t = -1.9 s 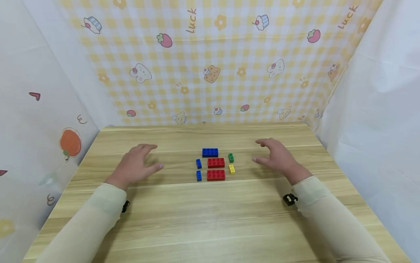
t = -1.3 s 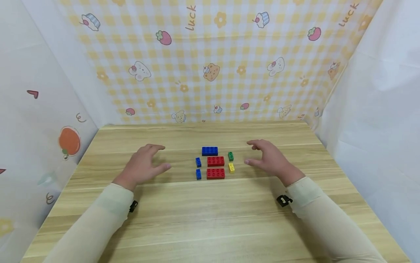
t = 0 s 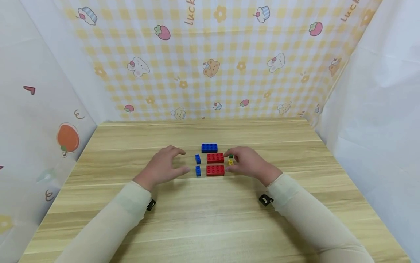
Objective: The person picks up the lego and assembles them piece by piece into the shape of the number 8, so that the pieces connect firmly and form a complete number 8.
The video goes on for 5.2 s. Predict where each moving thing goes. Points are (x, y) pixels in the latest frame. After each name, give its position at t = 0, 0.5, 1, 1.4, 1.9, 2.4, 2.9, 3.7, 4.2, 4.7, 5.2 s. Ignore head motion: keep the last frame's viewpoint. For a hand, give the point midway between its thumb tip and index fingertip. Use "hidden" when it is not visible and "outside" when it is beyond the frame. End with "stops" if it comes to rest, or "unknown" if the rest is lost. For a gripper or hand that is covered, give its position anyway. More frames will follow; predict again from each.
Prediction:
small blue lego brick: (198, 171) (198, 171) (198, 171) (198, 171) (198, 171) (199, 170) (200, 169) (206, 166) (208, 166) stops
left hand: (184, 162) (189, 162) (191, 165) (193, 168) (195, 170) (195, 172) (197, 171) (204, 167) stops

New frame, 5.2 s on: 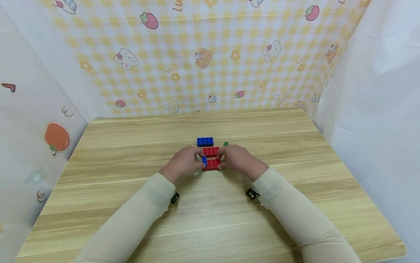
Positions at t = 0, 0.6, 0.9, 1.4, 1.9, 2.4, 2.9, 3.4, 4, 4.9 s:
right hand: (216, 165) (216, 165) (216, 165) (216, 165) (216, 165) (216, 165) (216, 165) (216, 165) (216, 165) (225, 157)

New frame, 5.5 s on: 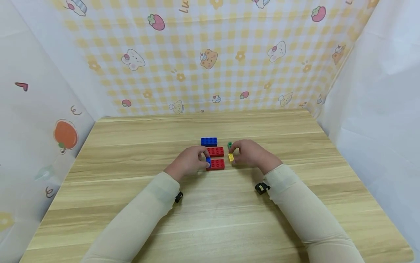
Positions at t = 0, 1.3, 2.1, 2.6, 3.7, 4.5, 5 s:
small yellow lego brick: (231, 157) (225, 160) stops
right hand: (229, 158) (223, 161) stops

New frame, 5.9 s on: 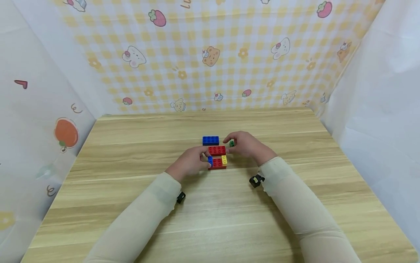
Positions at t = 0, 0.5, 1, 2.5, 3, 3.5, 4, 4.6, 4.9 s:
right hand: (223, 147) (221, 148) (221, 150) (223, 149) (225, 149) (225, 152) (224, 153) (223, 157) (222, 158)

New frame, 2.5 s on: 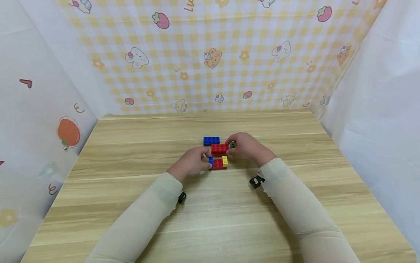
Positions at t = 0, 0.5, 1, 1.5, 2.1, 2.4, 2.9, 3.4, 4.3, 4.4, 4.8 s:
large red lego brick: (220, 149) (222, 148) (222, 150) (221, 152) (219, 156) stops
right hand: (224, 150) (226, 150) (226, 152) (225, 154) (224, 158) stops

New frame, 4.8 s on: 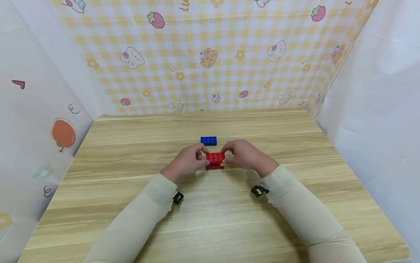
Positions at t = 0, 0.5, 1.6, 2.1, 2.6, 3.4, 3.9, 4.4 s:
left hand: (206, 159) (206, 160) (206, 160) (206, 161) (202, 155) (195, 152) stops

